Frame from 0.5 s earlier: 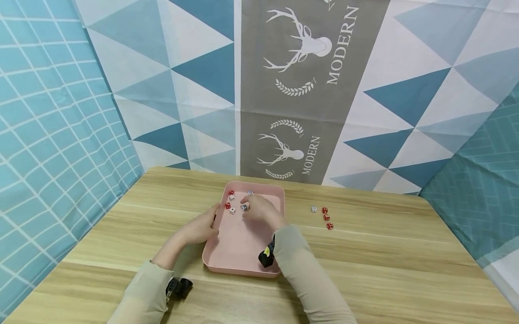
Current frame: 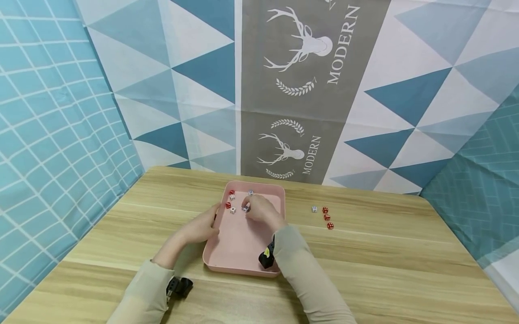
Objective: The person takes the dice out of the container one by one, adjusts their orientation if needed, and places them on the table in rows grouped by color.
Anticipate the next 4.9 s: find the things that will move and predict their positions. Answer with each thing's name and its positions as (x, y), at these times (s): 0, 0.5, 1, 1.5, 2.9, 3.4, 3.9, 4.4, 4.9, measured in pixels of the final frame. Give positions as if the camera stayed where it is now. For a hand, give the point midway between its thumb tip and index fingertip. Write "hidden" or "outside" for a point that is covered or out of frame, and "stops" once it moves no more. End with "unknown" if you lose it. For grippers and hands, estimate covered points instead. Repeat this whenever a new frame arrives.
white die: (245, 208) (246, 211) (251, 211) (257, 206) (293, 209) (310, 209) (317, 214) stops
right hand: (240, 214) (241, 216) (245, 213) (252, 208) (288, 210) (305, 210) (313, 216) stops

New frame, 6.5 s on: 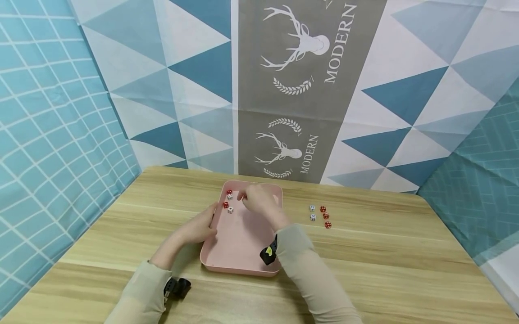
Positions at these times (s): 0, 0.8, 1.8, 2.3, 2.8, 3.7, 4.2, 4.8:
white die: (230, 210) (230, 210) (234, 217) (240, 209) (254, 203) (280, 209) (299, 210) (312, 217)
right hand: (236, 200) (225, 213) (229, 216) (233, 208) (248, 205) (275, 212) (293, 212) (308, 219)

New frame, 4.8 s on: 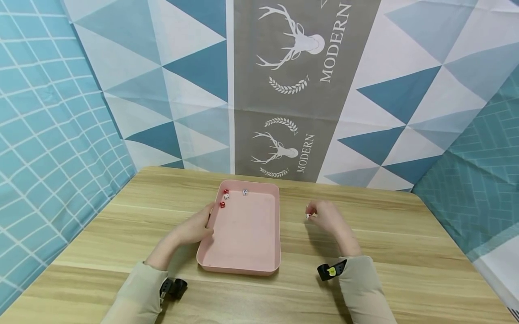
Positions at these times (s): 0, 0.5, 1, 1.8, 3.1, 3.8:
right hand: (305, 218) (307, 222) (308, 224) (292, 207) (247, 190) (239, 195)

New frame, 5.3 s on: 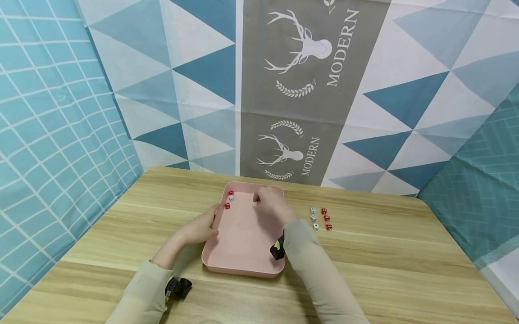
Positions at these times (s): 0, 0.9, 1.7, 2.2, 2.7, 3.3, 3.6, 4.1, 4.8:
white die: (255, 203) (267, 204) (286, 210) (301, 217) (313, 222) (315, 235) stops
right hand: (251, 204) (261, 204) (280, 211) (294, 219) (308, 224) (314, 238) (314, 239) (305, 220) (269, 191)

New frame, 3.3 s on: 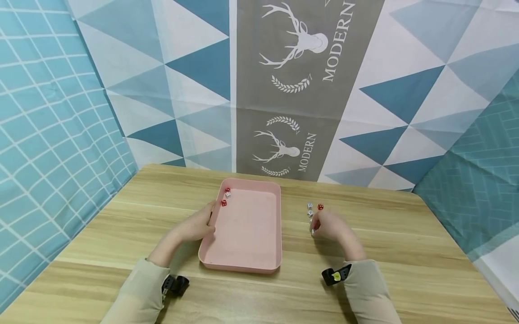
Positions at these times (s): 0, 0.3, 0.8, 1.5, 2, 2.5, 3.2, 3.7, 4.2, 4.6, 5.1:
right hand: (311, 234) (310, 235) (302, 216) (265, 188) (243, 185) (227, 191) (222, 198) (228, 203) (230, 204) (237, 201) (248, 198)

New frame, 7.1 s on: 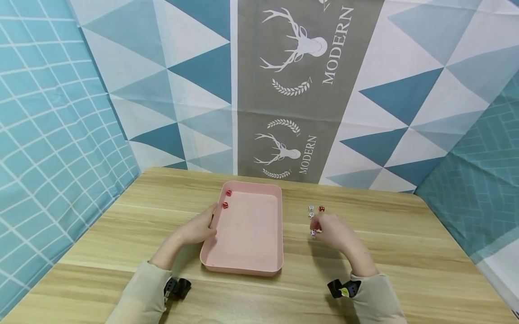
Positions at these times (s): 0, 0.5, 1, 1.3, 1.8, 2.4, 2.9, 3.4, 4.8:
white die: (314, 234) (317, 244) (317, 247) stops
right hand: (311, 234) (316, 246) (314, 247) (308, 239) (284, 222) (256, 203) (240, 200) (229, 204) (228, 215)

